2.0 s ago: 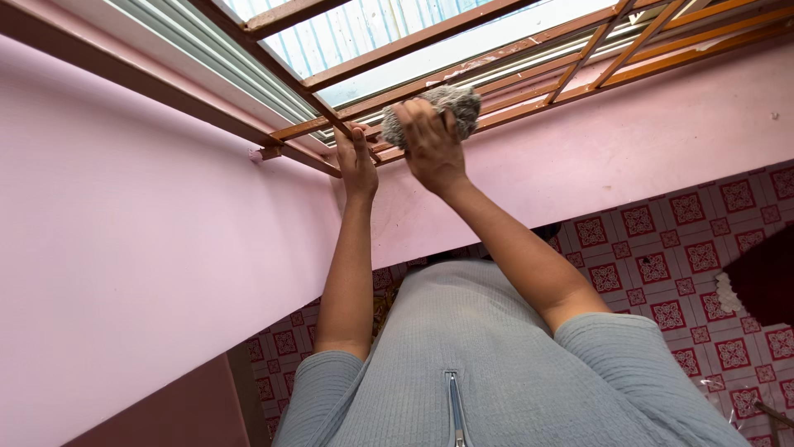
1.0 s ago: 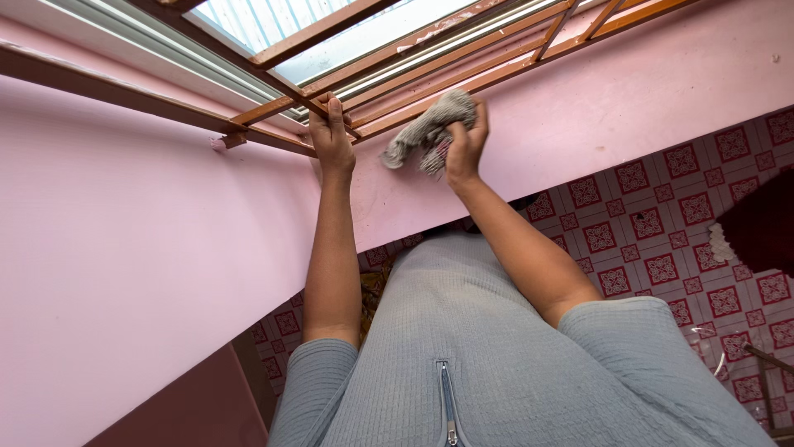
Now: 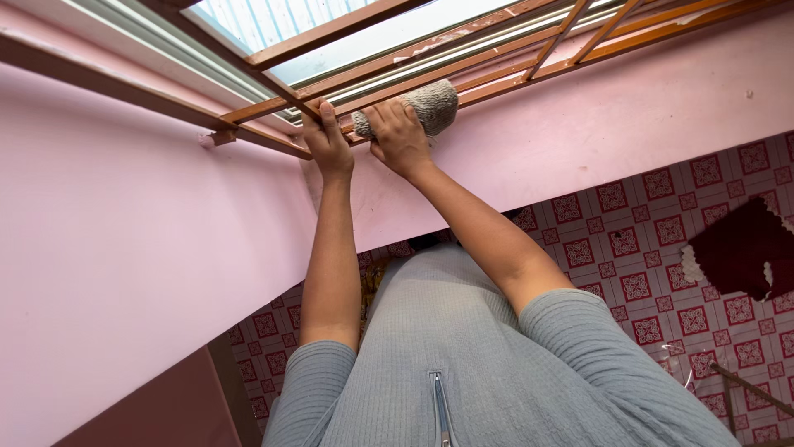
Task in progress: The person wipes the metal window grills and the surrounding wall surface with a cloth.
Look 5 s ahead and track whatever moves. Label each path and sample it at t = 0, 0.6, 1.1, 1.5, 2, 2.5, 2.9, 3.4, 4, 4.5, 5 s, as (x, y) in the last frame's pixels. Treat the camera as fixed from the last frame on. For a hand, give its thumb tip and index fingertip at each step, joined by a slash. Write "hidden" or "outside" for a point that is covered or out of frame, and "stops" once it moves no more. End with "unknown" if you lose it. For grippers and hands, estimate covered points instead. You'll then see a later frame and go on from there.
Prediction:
grey knitted cleaning cloth: (416, 108) (558, 79) (546, 30) (546, 47) (549, 83) (464, 108) (473, 89) (416, 95) (518, 126) (769, 39) outside
left hand: (324, 104)/(334, 107) (328, 101)/(336, 106) (326, 104)/(333, 106) (326, 105)/(334, 105) (359, 108)/(353, 102) (413, 164)/(406, 153) (405, 169)/(407, 163) (395, 177)/(399, 172) (510, 145)/(497, 122) (715, 66)/(695, 27) outside
right hand: (372, 139)/(369, 108) (583, 77)/(591, 63) (543, 37)/(565, 14) (540, 57)/(575, 30) (532, 79)/(562, 62) (416, 132)/(416, 106) (471, 101)/(453, 88) (410, 115)/(395, 106) (540, 132)/(545, 114) (764, 49)/outside outside

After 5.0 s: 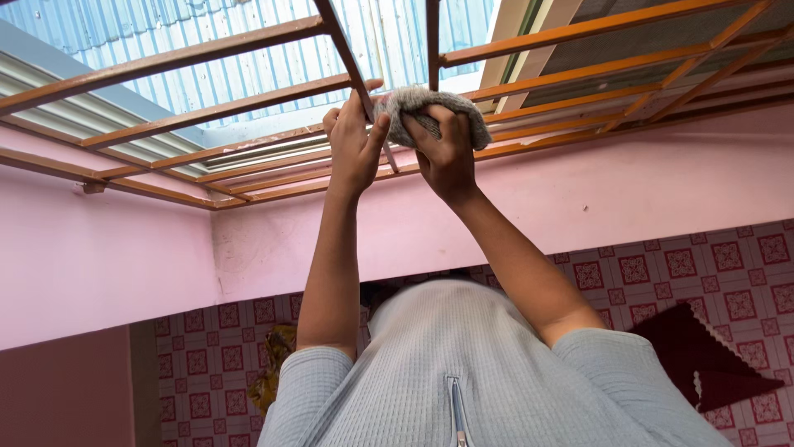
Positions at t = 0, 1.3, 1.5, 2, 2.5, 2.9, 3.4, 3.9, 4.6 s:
grey knitted cleaning cloth: (431, 115) (476, 130) (492, 110) (454, 124) (436, 97) (322, 66) (266, 74) (256, 78) (196, 89)
left hand: (388, 121)/(377, 89) (376, 118)/(383, 92) (387, 123)/(383, 98) (387, 125)/(382, 103) (382, 132)/(377, 107) (366, 143)/(366, 110) (310, 168)/(303, 139) (279, 159)/(254, 102) (254, 169)/(192, 110)
right hand: (417, 132)/(410, 112) (470, 147)/(466, 122) (452, 134)/(445, 96) (442, 143)/(442, 118) (413, 104)/(395, 89) (326, 78)/(307, 53) (273, 64)/(296, 8) (271, 71)/(286, 44) (171, 115)/(149, 68)

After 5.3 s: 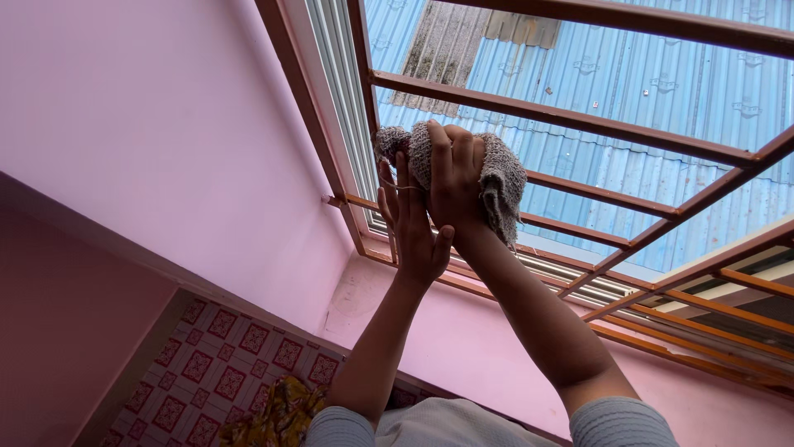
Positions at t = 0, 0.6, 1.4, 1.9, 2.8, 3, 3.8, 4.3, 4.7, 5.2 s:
grey knitted cleaning cloth: (457, 171) (495, 180) (651, 164) (475, 101) (767, 176) (773, 153) (627, 52) (445, 24) (536, 52) (533, 58)
left hand: (451, 226)/(413, 164) (490, 246)/(473, 178) (625, 235)/(643, 128) (484, 174)/(431, 92) (775, 317)/outside (768, 323)/outside (561, 171)/(588, 45) (415, 123)/(364, 19) (428, 108)/(417, 21) (460, 44)/outside
right hand: (412, 155)/(432, 124) (461, 169)/(473, 136) (615, 123)/(652, 86) (413, 83)/(428, 43) (696, 188)/(747, 140) outside (539, 26)/outside (369, 28)/outside (487, 15)/outside (469, 58)/outside

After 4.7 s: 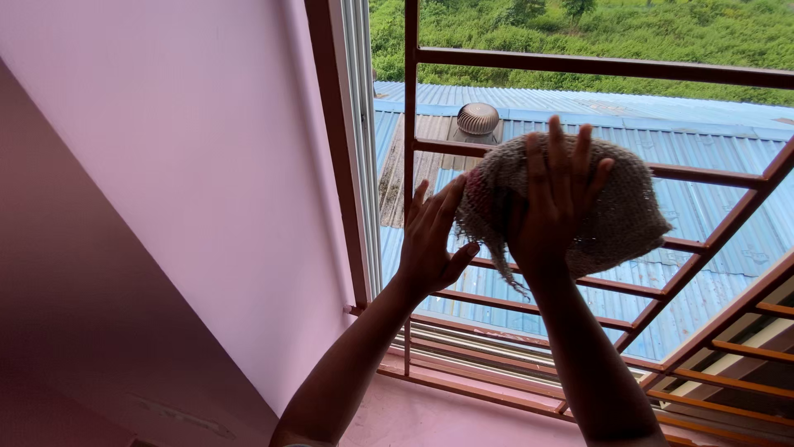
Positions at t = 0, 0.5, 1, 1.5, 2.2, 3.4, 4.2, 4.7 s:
grey knitted cleaning cloth: (561, 205) (554, 206) (680, 223) (744, 245) outside outside outside outside
left hand: (476, 244)/(455, 179) (498, 198)/(494, 167) (611, 183)/(623, 156) (677, 216)/(681, 192) outside (776, 352)/(786, 335) outside outside
right hand: (517, 179)/(532, 133) (495, 201)/(524, 153) (615, 211)/(676, 169) (698, 231)/(713, 218) outside outside outside outside

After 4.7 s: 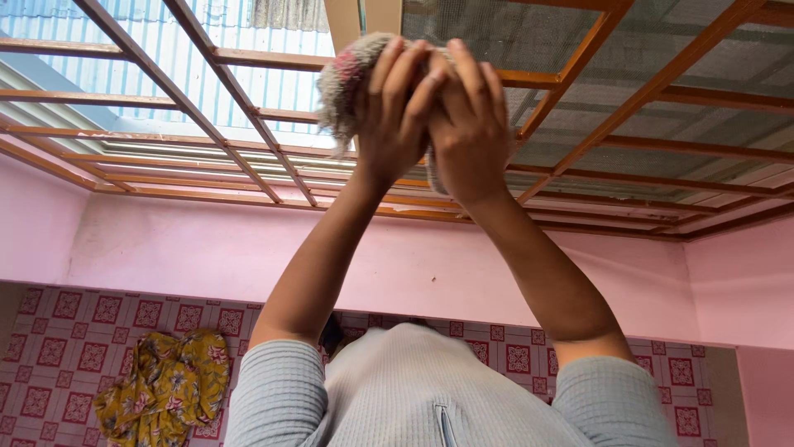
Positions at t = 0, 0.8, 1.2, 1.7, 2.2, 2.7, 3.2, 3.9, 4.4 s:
grey knitted cleaning cloth: (403, 97) (448, 110) (304, 110) (285, 236) (187, 165) (234, 183) (254, 170) (316, 169) (432, 173)
left hand: (434, 92)/(435, 64) (428, 175)/(419, 146) (316, 172)/(306, 139) (319, 249)/(320, 232) (192, 183)/(178, 160) (251, 189)/(259, 185) (278, 223)/(273, 190) (336, 165)/(340, 141) (467, 179)/(481, 149)
right hand: (422, 96)/(422, 79) (446, 159)/(447, 116) (297, 158)/(278, 126) (301, 249)/(281, 213) (209, 156)/(196, 134) (244, 193)/(233, 176) (284, 177)/(273, 146) (361, 172)/(356, 149) (456, 222)/(481, 199)

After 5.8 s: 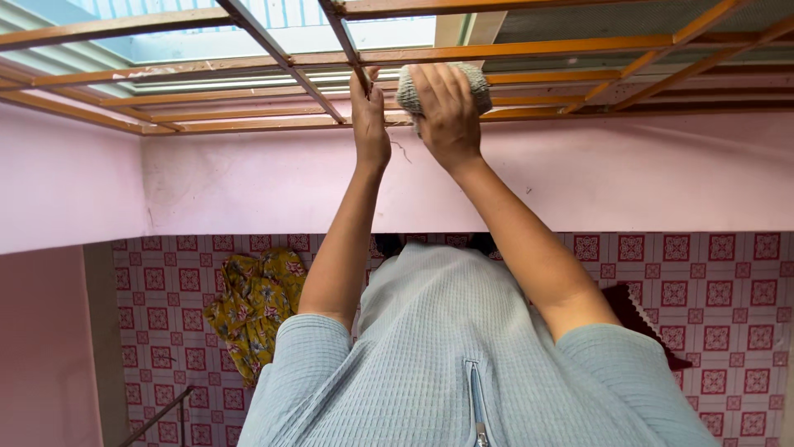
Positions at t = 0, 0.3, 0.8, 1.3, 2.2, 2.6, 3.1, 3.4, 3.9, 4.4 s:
grey knitted cleaning cloth: (443, 89) (520, 92) (444, 86) (587, 78) (497, 109) (447, 112) (484, 122) (551, 134) (498, 122) (400, 134)
left hand: (375, 92)/(365, 62) (366, 91)/(379, 76) (396, 78)/(389, 69) (386, 75)/(383, 79) (398, 140)/(378, 117) (410, 132)/(395, 106) (382, 96)/(389, 106) (382, 93)/(386, 105) (401, 134)/(374, 111) (377, 153)/(384, 148)
right hand: (417, 104)/(414, 65) (495, 105)/(497, 68) (416, 89)/(409, 61) (575, 92)/(583, 50) (498, 129)/(498, 96) (434, 123)/(424, 91) (511, 108)/(500, 88) (582, 146)/(596, 121) (494, 137)/(494, 112) (408, 133)/(404, 123)

